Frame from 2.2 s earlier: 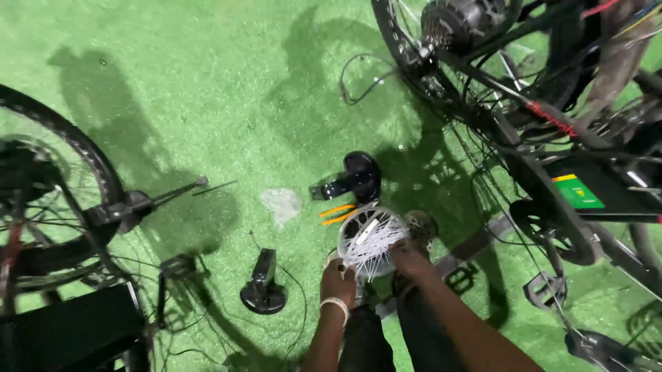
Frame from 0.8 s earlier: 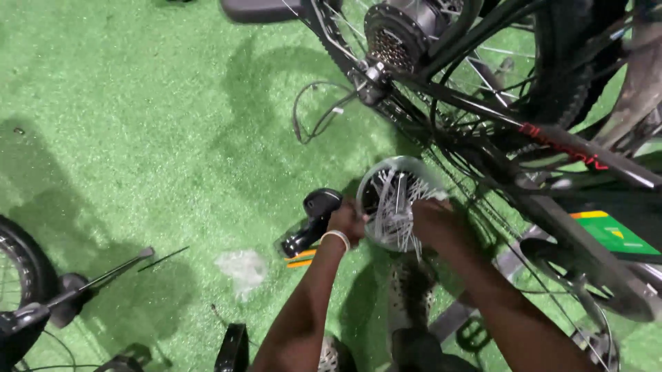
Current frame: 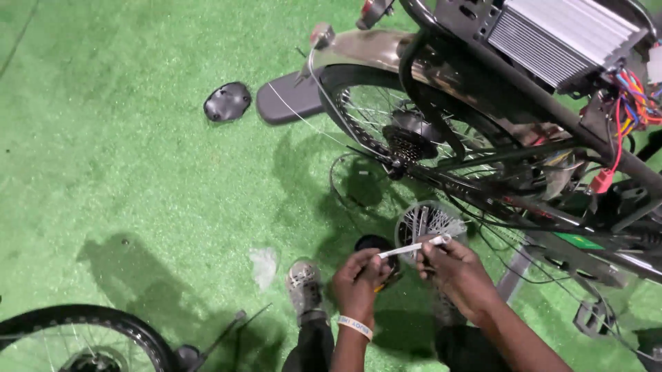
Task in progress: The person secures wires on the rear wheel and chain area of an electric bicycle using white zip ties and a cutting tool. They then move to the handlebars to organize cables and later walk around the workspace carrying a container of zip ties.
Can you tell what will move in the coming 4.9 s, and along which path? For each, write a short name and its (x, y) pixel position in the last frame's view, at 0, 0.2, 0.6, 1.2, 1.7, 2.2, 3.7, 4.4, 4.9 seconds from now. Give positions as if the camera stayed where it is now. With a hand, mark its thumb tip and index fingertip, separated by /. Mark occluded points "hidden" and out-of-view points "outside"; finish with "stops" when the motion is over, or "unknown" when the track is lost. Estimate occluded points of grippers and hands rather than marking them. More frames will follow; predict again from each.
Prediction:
small silver wrench: (414, 247) (389, 248) (386, 222) hidden hidden hidden (352, 179) hidden hidden
left hand: (377, 263)/(376, 253) (372, 266)/(371, 261) (357, 231)/(351, 217) (319, 169)/(319, 169) (346, 183)/(342, 179) (358, 176)/(344, 169) (349, 175)/(341, 173) stops
right hand: (428, 250)/(418, 245) (405, 233)/(400, 232) (402, 206)/(394, 204) (383, 187)/(377, 193) (391, 179)/(388, 180) (384, 179)/(383, 179) (355, 176)/(356, 163) (345, 173)/(350, 163) (349, 171)/(349, 164)

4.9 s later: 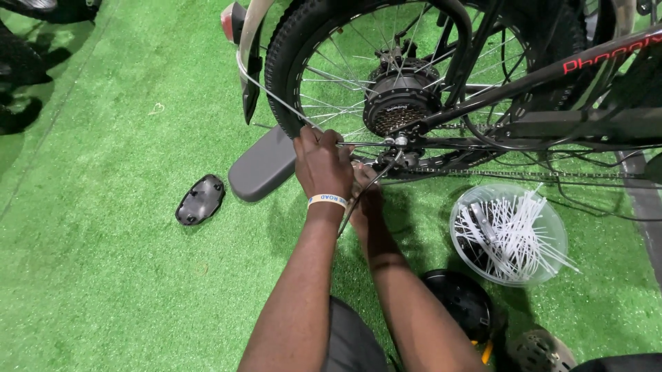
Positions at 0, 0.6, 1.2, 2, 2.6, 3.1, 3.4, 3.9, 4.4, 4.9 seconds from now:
small silver wrench: hidden (369, 191) (400, 188) (451, 187) (442, 176) (537, 172) (540, 172) (536, 171) (527, 165) (418, 177)
left hand: (349, 150)/(337, 147) (349, 150)/(339, 149) (353, 156)/(345, 159) (368, 159)/(369, 161) (368, 155)/(365, 167) (365, 157)/(351, 161) (367, 157)/(353, 160) (363, 159)/(351, 163) (361, 160)/(349, 165) (358, 153)/(355, 153)
right hand: (356, 166)/(354, 165) (385, 172)/(386, 173) (400, 176)/(400, 180) (463, 175)/(469, 173) (462, 159)/(452, 163) (567, 151)/(562, 157) (566, 156)/(571, 161) (558, 159)/(563, 160) (545, 153)/(545, 150) (426, 160)/(413, 168)

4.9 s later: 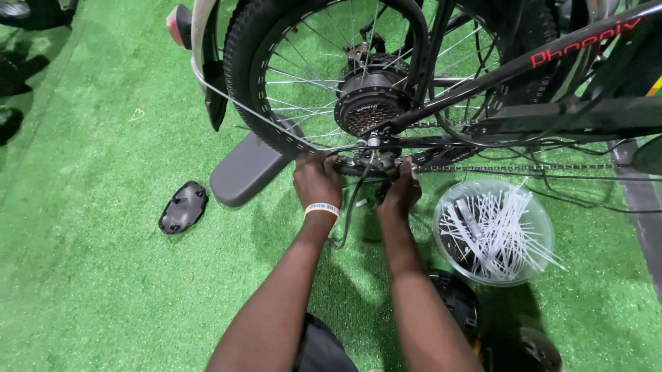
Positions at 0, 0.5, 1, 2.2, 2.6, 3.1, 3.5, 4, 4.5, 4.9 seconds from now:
small silver wrench: (398, 180) (428, 185) (423, 178) (547, 164) (537, 166) (505, 165) (493, 167) (478, 169) stops
left hand: (333, 158)/(331, 158) (337, 160)/(339, 158) (339, 164)/(342, 163) (337, 155)/(338, 154) (345, 154)/(345, 152) (339, 158)/(346, 163) stops
right hand: (406, 162)/(392, 170) (443, 169)/(440, 169) (431, 160)/(422, 162) (571, 151)/(561, 151) (561, 154)/(551, 151) (548, 143)/(547, 138) (547, 132)/(544, 136) (503, 150)/(493, 146) (480, 146)/(486, 142) (483, 154)/(483, 153)

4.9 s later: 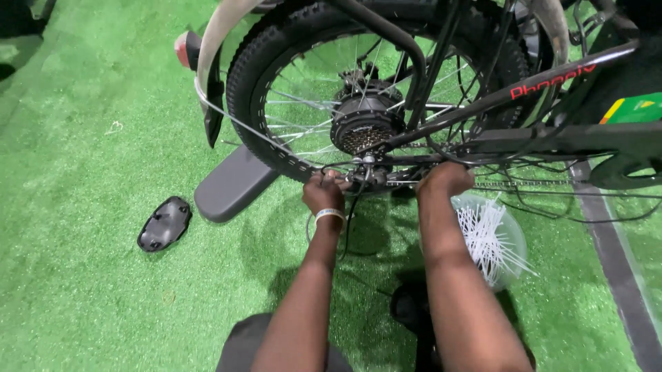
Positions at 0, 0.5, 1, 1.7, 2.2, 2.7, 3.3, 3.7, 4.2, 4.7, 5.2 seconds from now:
small silver wrench: (456, 178) (454, 179) (430, 214) (397, 192) (390, 200) (363, 219) (353, 203) (347, 207) (351, 211) (370, 207) (349, 199)
left hand: (331, 171)/(335, 172) (336, 165)/(338, 169) (339, 168)/(340, 168) (335, 172)/(343, 171) (341, 169)/(345, 176) (346, 176)/(340, 176) (337, 177)/(347, 178) (345, 180)/(337, 180) (341, 181)/(331, 182) (338, 175)/(331, 180) (333, 175)/(329, 177)
right hand: (464, 163)/(464, 162) (469, 164)/(468, 164) (429, 179)/(430, 196) (395, 179)/(391, 179) (390, 193)/(381, 196) (369, 197)/(364, 195) (364, 189)/(358, 197) (351, 200)/(349, 200) (358, 193)/(358, 195) (369, 186)/(365, 188) (357, 191)/(355, 200)

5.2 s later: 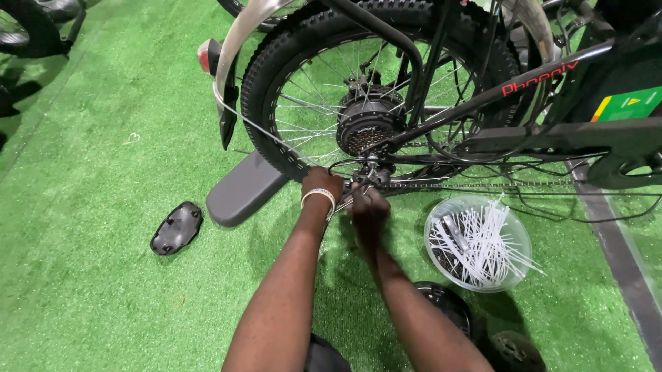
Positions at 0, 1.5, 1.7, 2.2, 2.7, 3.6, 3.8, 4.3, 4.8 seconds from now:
small silver wrench: (350, 199) (371, 212) (373, 213) (392, 209) (389, 212) (387, 218) (385, 221) (396, 208) (383, 221)
left hand: (335, 177)/(331, 181) (337, 185)/(335, 186) (337, 185)/(334, 186) (339, 189)/(335, 191) (365, 190)/(369, 184) (359, 183)/(366, 184) (360, 187)/(370, 186) stops
right hand: (357, 192)/(355, 200) (373, 191)/(371, 188) (374, 196)/(371, 189) (396, 185)/(389, 185) (393, 185)/(389, 188) (392, 194)/(387, 193) (390, 194)/(384, 193) (392, 186)/(394, 193) (392, 197)/(391, 199)

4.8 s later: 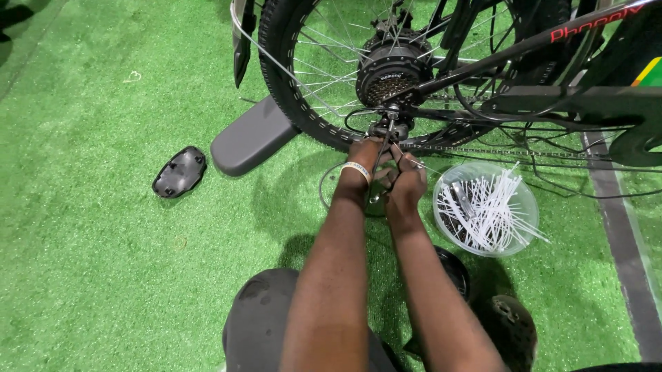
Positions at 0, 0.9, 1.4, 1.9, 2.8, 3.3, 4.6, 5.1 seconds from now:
small silver wrench: (398, 181) (408, 160) (404, 156) (414, 154) (404, 171) (408, 166) stops
left hand: (380, 144)/(387, 142) (379, 144)/(378, 146) (377, 139)/(372, 146) (376, 144)/(381, 144) (375, 147)/(375, 144) (376, 146)/(376, 141) (375, 150)/(370, 142) (377, 150)/(371, 142)
right hand: (410, 157)/(409, 159) (404, 146)/(407, 148) (399, 146)/(405, 148) (401, 147)/(404, 146) (404, 149)/(407, 144) (406, 147)/(404, 144) (403, 147)/(406, 146) (401, 149)/(405, 145)

